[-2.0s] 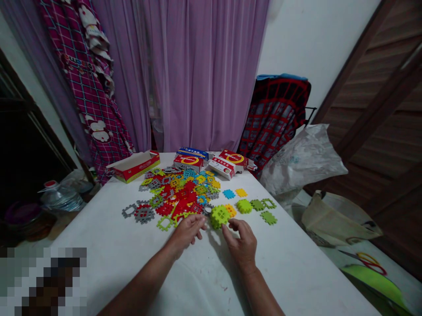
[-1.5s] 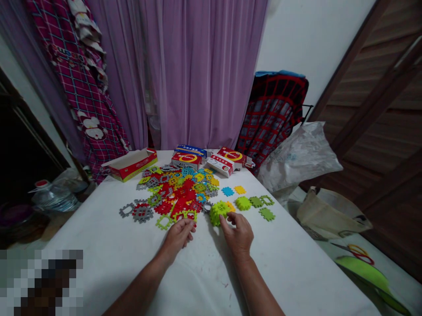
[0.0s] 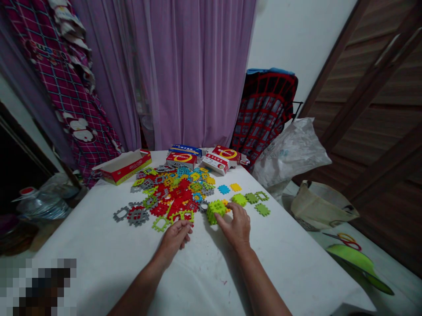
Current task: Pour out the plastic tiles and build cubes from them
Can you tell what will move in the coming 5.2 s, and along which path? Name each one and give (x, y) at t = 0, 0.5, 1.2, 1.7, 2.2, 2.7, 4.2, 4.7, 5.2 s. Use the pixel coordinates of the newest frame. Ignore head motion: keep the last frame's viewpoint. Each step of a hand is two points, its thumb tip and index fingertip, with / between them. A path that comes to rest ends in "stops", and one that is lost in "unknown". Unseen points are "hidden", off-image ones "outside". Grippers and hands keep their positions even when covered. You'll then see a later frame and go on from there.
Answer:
lime green lattice tile: hidden hidden (137, 183) (147, 178) (208, 209) (211, 211) (217, 206) stops
left hand: (193, 225)/(191, 227) (193, 225)/(192, 228) (136, 187)/(134, 182) (145, 184)/(144, 184) (204, 209)/(200, 214) (207, 206)/(204, 210) (177, 192)/(180, 190) (178, 186)/(177, 185) (174, 176)/(175, 178)
right hand: (218, 212)/(225, 207) (216, 212)/(226, 206) (236, 205)/(235, 204) (236, 204)/(235, 203) (211, 218)/(215, 210) (215, 220)/(219, 212) (244, 203)/(242, 207) stops

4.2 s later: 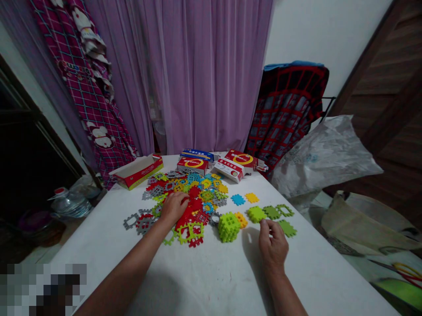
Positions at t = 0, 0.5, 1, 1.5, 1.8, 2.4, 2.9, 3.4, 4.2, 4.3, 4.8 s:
solid lime green tile: hidden hidden (185, 184) (213, 201) (235, 218) (240, 217) (258, 212) (271, 214) (287, 225) (286, 225) (283, 223)
left hand: (186, 200)/(189, 198) (188, 193)/(187, 191) (184, 183)/(185, 184) (210, 200)/(204, 199) (232, 214)/(223, 211) (241, 215)/(230, 212) (205, 208)/(199, 203) (177, 217)/(174, 212) (176, 219)/(173, 215) stops
right hand: (263, 221)/(260, 224) (259, 220)/(256, 223) (260, 220)/(257, 223) (244, 224)/(247, 220) (234, 230)/(243, 219) (239, 229)/(247, 221) (258, 217)/(267, 215) (269, 222)/(278, 221) (289, 218)/(300, 218) (286, 218)/(296, 217) (276, 218)/(284, 214)

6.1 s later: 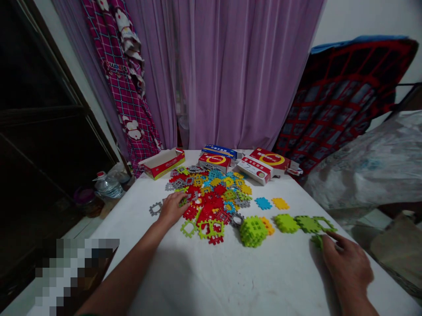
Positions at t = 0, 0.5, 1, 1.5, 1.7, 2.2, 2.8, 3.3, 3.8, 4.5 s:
lime green open frame tile: (185, 200) (182, 195) (215, 212) (274, 227) (279, 231) (315, 241) (327, 243) (339, 236) (327, 222) (327, 222)
left hand: (187, 203)/(187, 195) (180, 202)/(181, 200) (210, 211)/(208, 214) (267, 221)/(262, 217) (268, 223)/(263, 219) (240, 208)/(238, 201) (171, 217)/(173, 208) (171, 218)/(173, 210) stops
right hand: (326, 235)/(325, 233) (328, 237)/(326, 234) (324, 235)/(321, 229) (282, 245)/(288, 233) (278, 245)/(284, 233) (332, 246)/(338, 245) (327, 247)/(334, 248) (340, 241)/(343, 242) (329, 225)/(334, 226) (331, 226)/(335, 225)

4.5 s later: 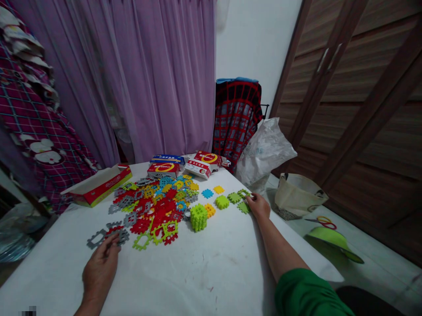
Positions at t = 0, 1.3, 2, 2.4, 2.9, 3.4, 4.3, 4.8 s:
solid lime green tile: (244, 207) (238, 196) (232, 197) stops
left hand: (116, 243)/(116, 235) (115, 242)/(116, 237) (116, 243)/(115, 237) (115, 242)/(116, 237) (124, 229)/(125, 223) (162, 197)/(164, 193) (159, 193)/(159, 193) (159, 190)/(157, 192)
right hand: (247, 196)/(250, 195) (239, 201)/(244, 197) (245, 207)/(243, 207) (242, 204)/(240, 205) (244, 204)/(241, 204) (234, 204)/(233, 203) (235, 203)/(232, 202) (235, 201)/(233, 199)

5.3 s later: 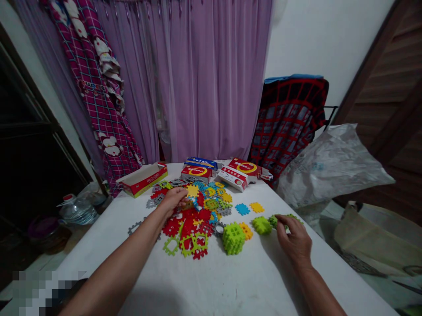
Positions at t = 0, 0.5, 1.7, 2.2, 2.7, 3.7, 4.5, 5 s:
lime green lattice tile: (234, 232) (234, 232) (234, 232) (234, 232) (234, 232) (234, 232) (223, 230) (216, 241)
solid yellow tile: (192, 193) (190, 195) (261, 199) (269, 204) stops
solid red tile: hidden hidden hidden hidden (189, 205) (189, 205) (226, 212) (236, 216)
right hand: (279, 221)/(274, 217) (258, 207)/(254, 204) (262, 204)/(266, 205) (271, 207)/(275, 209) (278, 205)/(280, 207) (274, 222)/(273, 223) (236, 212)/(228, 224) (243, 213)/(229, 219)

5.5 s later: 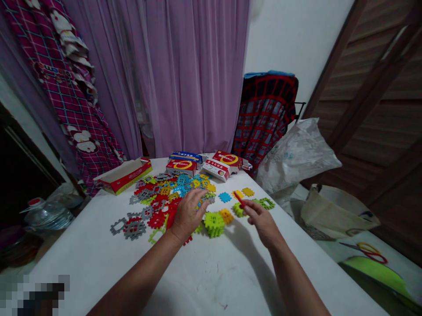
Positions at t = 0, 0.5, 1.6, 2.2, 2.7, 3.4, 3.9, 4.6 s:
lime green lattice tile: (199, 227) (199, 227) (199, 227) (209, 251) (211, 255) (214, 218) stops
solid red tile: (239, 198) (270, 219) stops
left hand: (207, 202)/(209, 193) (204, 227)/(204, 218) (191, 240)/(194, 240) (204, 263)/(206, 251) (207, 265)/(205, 249) (211, 224)/(209, 213) (198, 230)/(205, 227) (191, 228)/(190, 222)
right hand: (243, 207)/(241, 204) (269, 223)/(277, 221) (256, 233)/(255, 231) (227, 255)/(221, 253) (221, 264)/(220, 260) (239, 246)/(234, 248) stops

